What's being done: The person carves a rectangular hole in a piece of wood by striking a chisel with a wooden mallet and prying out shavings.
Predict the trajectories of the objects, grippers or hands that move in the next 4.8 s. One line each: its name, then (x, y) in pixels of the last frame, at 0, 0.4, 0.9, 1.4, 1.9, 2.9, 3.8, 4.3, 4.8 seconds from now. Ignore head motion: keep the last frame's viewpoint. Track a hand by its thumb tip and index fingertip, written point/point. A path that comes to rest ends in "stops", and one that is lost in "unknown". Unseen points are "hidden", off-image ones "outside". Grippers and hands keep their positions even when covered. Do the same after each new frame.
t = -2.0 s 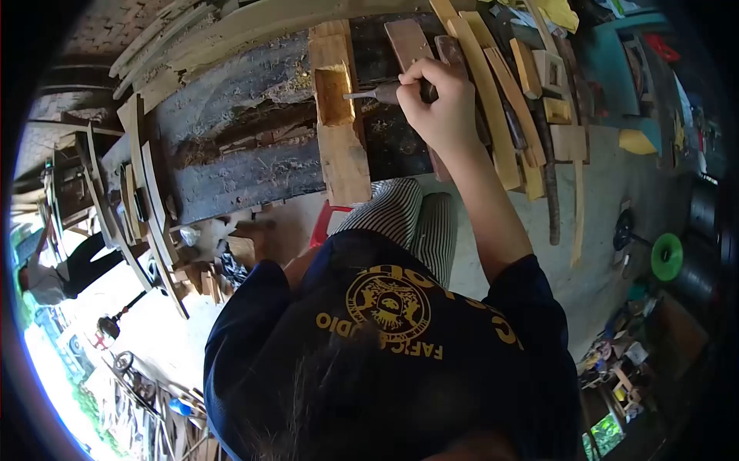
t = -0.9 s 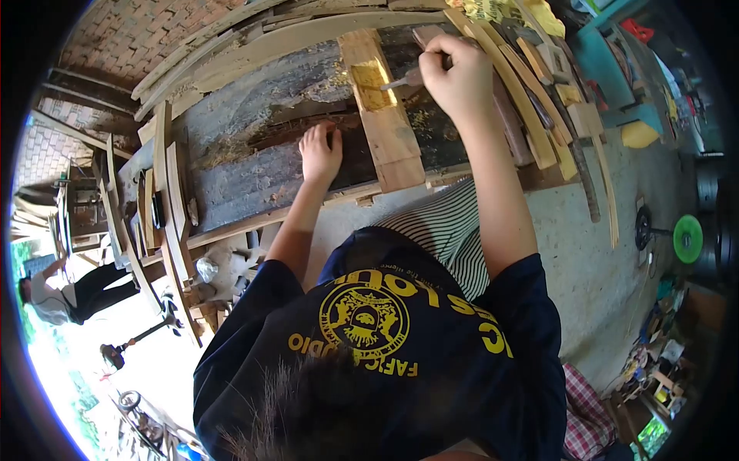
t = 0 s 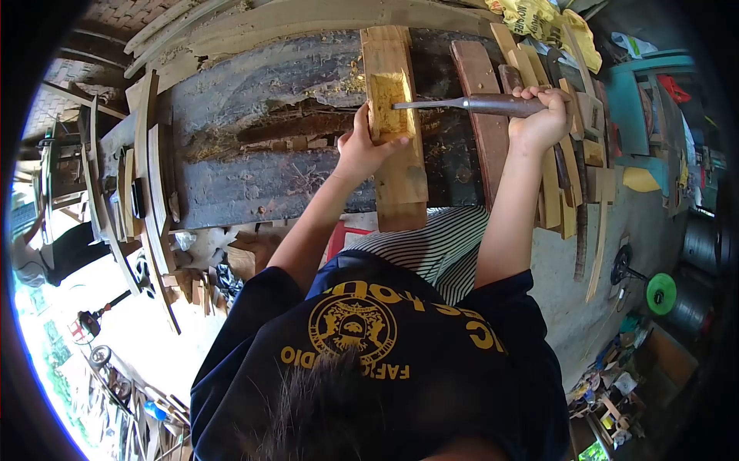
chisel with brown wooden handle: (479, 104) (480, 129) (470, 132) (472, 135) (473, 139) (475, 118) (479, 123) (479, 149) (484, 112)
dark wooden club mallet: (513, 85) (513, 85) (513, 85) (513, 85) (528, 142) (512, 251) (498, 305) (499, 290) (573, 341)
left hand: (405, 141)/(366, 104) (384, 150)/(367, 117) (508, 161)/(509, 125) (511, 154)/(512, 127) (510, 158)/(512, 136) (513, 124)/(506, 103) (518, 130)/(513, 114) (515, 170)/(520, 156) (521, 124)/(524, 110)
right hand: (541, 94)/(548, 95) (541, 128)/(548, 128) (542, 132)/(548, 110) (482, 186)/(514, 166) (520, 188)/(540, 177) (452, 265)/(457, 258) (461, 245)/(464, 234) (458, 246)/(461, 233) (534, 259)/(538, 257)

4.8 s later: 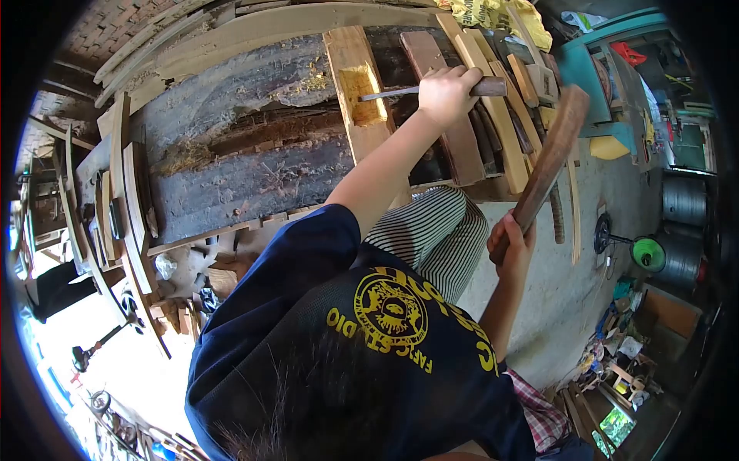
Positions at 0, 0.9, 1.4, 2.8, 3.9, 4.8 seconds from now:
chisel with brown wooden handle: (436, 89) (432, 87) (431, 87) (423, 86) stops
dark wooden club mallet: (545, 171) (532, 136) (547, 130) (506, 104) (500, 106) (507, 115)
left hand: (473, 94)/(473, 80) (470, 90)/(470, 77) (469, 90)/(469, 78) (461, 84)/(461, 74) (453, 85)/(455, 74) (453, 84)/(451, 72)
right hand: (508, 214)/(513, 213) (528, 207)/(550, 165) (521, 195)/(549, 154) (516, 200)/(531, 150) (510, 211)/(533, 156) (513, 219)/(538, 164)

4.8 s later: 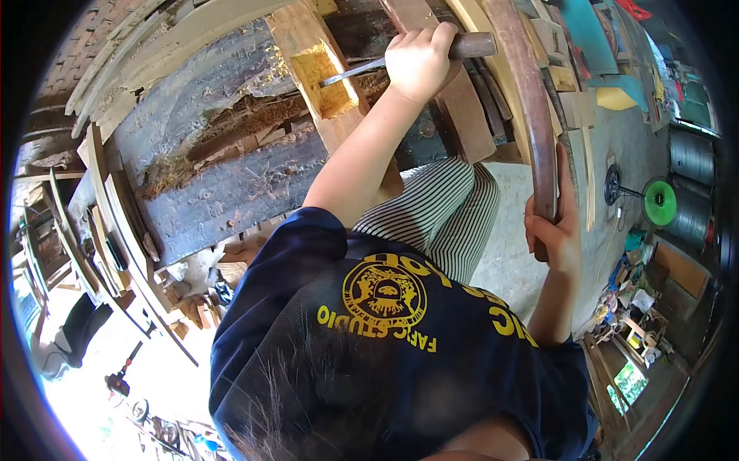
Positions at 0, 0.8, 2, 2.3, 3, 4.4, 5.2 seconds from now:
chisel with brown wooden handle: (410, 56) (412, 54) (418, 55) (425, 72) (504, 135) (497, 167) (443, 79)
dark wooden club mallet: (537, 121) (591, 228) (543, 12) (528, 33) (621, 178) (614, 259) (615, 185)
light wooden board with rectangular hole: (331, 98) (331, 98) (333, 101) (337, 102) (362, 107) (357, 103) (357, 103)
left hand: (451, 51)/(448, 38) (457, 44)/(448, 34) (306, 66)/(278, 49) (314, 76)/(282, 54) (344, 78)/(355, 58) (501, 169)/(495, 144) (467, 91)/(448, 75)
right hand: (531, 217)/(559, 149) (557, 298)/(559, 258) (503, 66)/(507, 19) (486, 87)/(496, 45) (585, 189)/(599, 156) (568, 261)/(601, 230) (555, 219)/(570, 208)

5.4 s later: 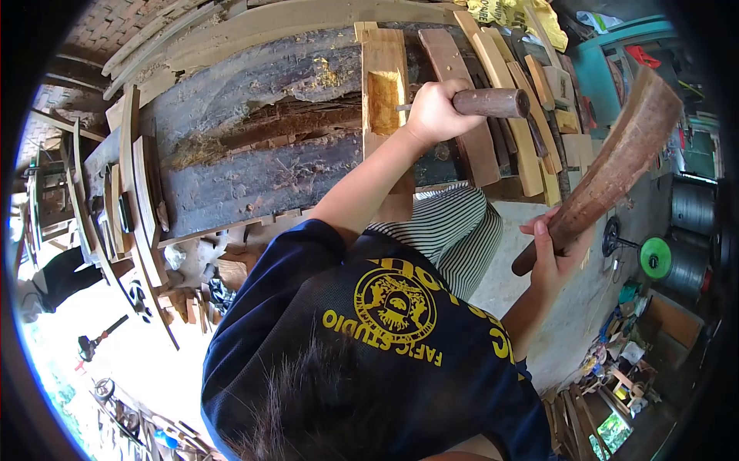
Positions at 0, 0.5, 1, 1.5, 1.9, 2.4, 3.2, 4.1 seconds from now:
chisel with brown wooden handle: (462, 103) (464, 98) (468, 99) (471, 106) (478, 104) (461, 105) (452, 112) (458, 92)
dark wooden club mallet: (607, 179) (612, 167) (546, 157) (554, 148) (555, 163) (548, 142) (535, 133) (600, 172)
left hand: (481, 114)/(468, 101) (486, 109)/(468, 100) (484, 106)/(469, 94) (516, 116)/(503, 104) (507, 110)/(495, 98) (500, 113)/(487, 102) (485, 120)/(480, 109) (476, 89)/(463, 82)
right hand: (543, 220)/(567, 209) (548, 220)/(579, 199) (526, 227)/(546, 199) (537, 217)/(572, 181) (538, 238)/(583, 190) (547, 241)/(574, 196) (561, 217)/(564, 167) (562, 246)/(606, 214)

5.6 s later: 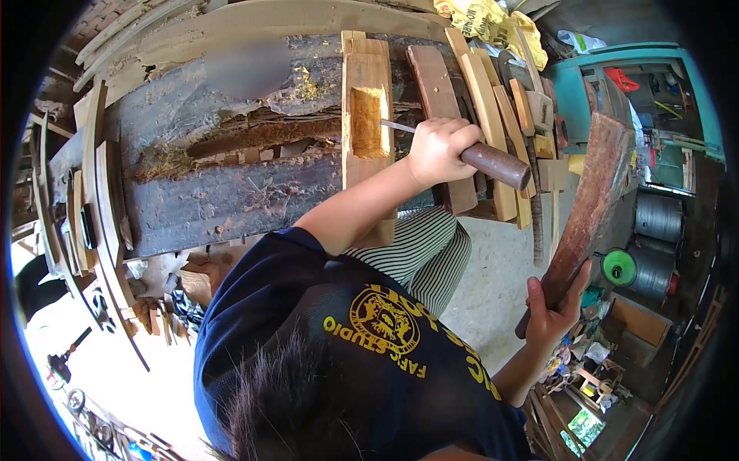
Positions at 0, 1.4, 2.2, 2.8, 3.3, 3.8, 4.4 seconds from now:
chisel with brown wooden handle: (462, 150) (455, 134) (459, 136) (457, 136) (454, 136) (438, 134) (448, 126)
dark wooden club mallet: (584, 219) (589, 207) (569, 189) (614, 199) (599, 134) (439, 57) (530, 47)
left hand: (478, 151)/(471, 142) (472, 135)/(461, 125) (467, 139)/(460, 128) (466, 137)/(460, 124) (466, 135)/(456, 125) (457, 125)/(443, 119) (471, 147)/(449, 118)
right hand: (537, 282)/(584, 261) (542, 266)/(586, 253) (518, 289)/(562, 249) (539, 268)/(583, 242) (533, 226)/(586, 172) (447, 133)/(494, 73) (495, 119)/(543, 84)

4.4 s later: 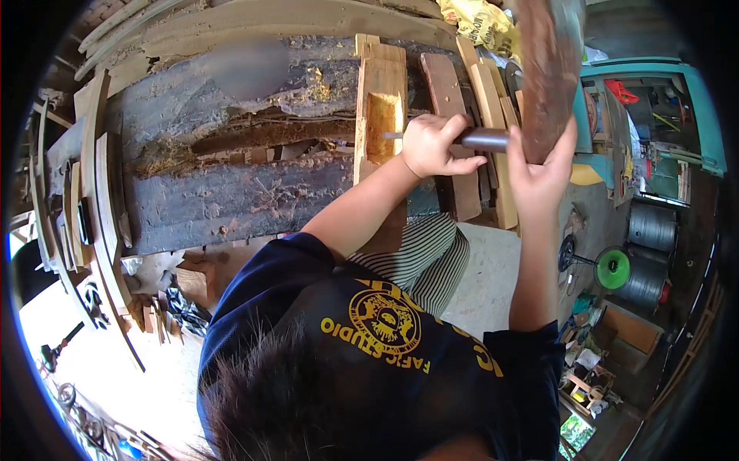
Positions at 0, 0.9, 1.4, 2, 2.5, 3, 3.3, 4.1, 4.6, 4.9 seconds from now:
chisel with brown wooden handle: (464, 138) (469, 147) (472, 152) (481, 157) (496, 183) (496, 155) (497, 152) (501, 147) (499, 140) (500, 139)
dark wooden club mallet: (550, 69) (345, 54) (566, 92) (553, 268) (521, 307) (515, 304) (519, 301) (521, 283) stops
left hand: (482, 159)/(463, 130) (480, 132)/(472, 97) (486, 166)/(464, 141) (494, 175)/(482, 154) (507, 189)/(507, 175) (511, 163)/(509, 150) (508, 161)/(510, 147) (513, 157)/(512, 144) (514, 151)/(511, 138) (515, 149)/(512, 136)
right hand: (511, 135)/(558, 106) (432, 148)/(473, 66) (515, 149)/(561, 124) (496, 300)/(532, 283) (484, 322)/(505, 311) (496, 312)/(504, 301) (495, 312)/(506, 302) (485, 305)/(506, 292) stops

